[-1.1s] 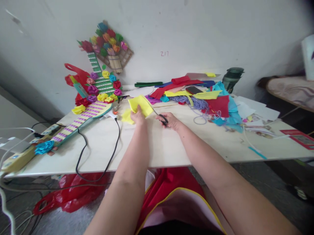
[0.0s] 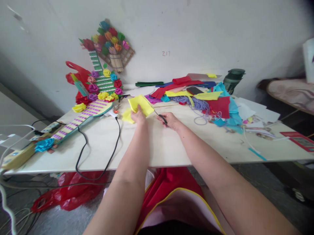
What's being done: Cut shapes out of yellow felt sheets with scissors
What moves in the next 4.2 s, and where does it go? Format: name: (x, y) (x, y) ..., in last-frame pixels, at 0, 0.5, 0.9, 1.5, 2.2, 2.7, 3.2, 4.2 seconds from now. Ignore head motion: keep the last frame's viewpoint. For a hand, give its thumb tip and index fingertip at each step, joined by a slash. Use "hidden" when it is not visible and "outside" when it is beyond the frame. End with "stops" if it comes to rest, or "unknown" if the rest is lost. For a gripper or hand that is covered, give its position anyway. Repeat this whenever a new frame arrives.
folded yellow felt sheet: (142, 104) (143, 104) (144, 104) (144, 104) (148, 104) stops
left hand: (138, 104)/(137, 105) (140, 103)/(139, 104) (140, 103)/(141, 105) (140, 103)/(139, 104) (144, 103)/(144, 104) (144, 103)/(144, 104) (144, 103)/(143, 105) (147, 104)/(146, 106)
right hand: (155, 118)/(159, 120) (156, 115)/(158, 118) (155, 114)/(158, 118) (155, 116)/(159, 119) (157, 111)/(159, 117) (157, 111)/(159, 117) (156, 113)/(160, 118) (157, 109)/(161, 116)

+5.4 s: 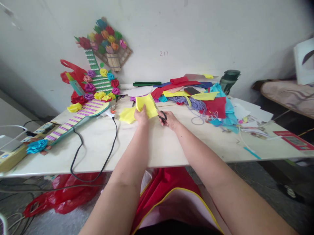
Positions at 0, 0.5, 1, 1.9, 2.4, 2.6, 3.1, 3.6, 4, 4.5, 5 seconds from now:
black-handled scissors: (159, 113) (160, 112) (160, 112) (160, 112) (161, 111) (161, 111) (162, 111) (162, 111) (161, 111) (163, 110) (165, 110)
right hand: (155, 110)/(160, 117) (156, 108)/(161, 115) (156, 109)/(161, 116) (156, 110)/(158, 113) (159, 107)/(161, 106) (159, 107)/(161, 106) (158, 108)/(159, 106) (158, 108)/(159, 107) (158, 108)/(159, 107) (161, 106)/(161, 106) (162, 106)/(163, 108)

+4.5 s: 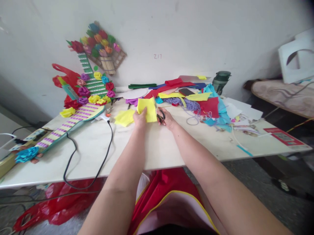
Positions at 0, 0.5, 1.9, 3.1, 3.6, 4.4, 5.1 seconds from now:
right hand: (156, 108)/(157, 107) (157, 108)/(158, 110) (157, 108)/(156, 114) stops

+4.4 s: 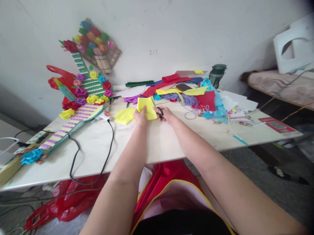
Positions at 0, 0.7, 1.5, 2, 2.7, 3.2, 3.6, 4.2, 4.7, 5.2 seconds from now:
black-handled scissors: (157, 110) (157, 110) (158, 109) (158, 109) (158, 109) (159, 109) (159, 109) (161, 108) (162, 111) (170, 109)
right hand: (152, 106)/(157, 112) (152, 107)/(156, 112) (154, 104)/(156, 112) (154, 104)/(157, 111) (154, 105)/(156, 111) (156, 102)/(157, 110) (155, 103)/(158, 109) (160, 111)/(162, 110) (163, 115)/(163, 110) (155, 102)/(156, 110)

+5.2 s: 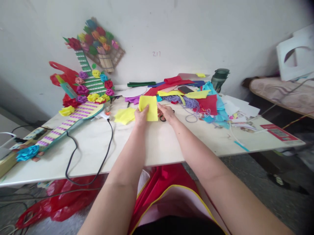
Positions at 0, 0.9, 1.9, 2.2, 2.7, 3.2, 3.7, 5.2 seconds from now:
folded yellow felt sheet: (149, 108) (149, 107) (148, 107) (148, 108) (154, 112) (156, 106) (155, 105) (145, 103)
left hand: (150, 104)/(147, 105) (149, 105)/(147, 105) (141, 103)/(142, 106) (142, 103)/(143, 106) (149, 105)/(148, 108) (142, 100)/(149, 103) (154, 106)/(152, 103) (142, 105)/(141, 101)
right hand: (156, 103)/(157, 112) (151, 112)/(154, 114) (152, 112)/(154, 113) (152, 112)/(153, 113) (156, 106)/(156, 108) (161, 104)/(161, 104) (161, 104)/(160, 104) (163, 115)/(165, 113)

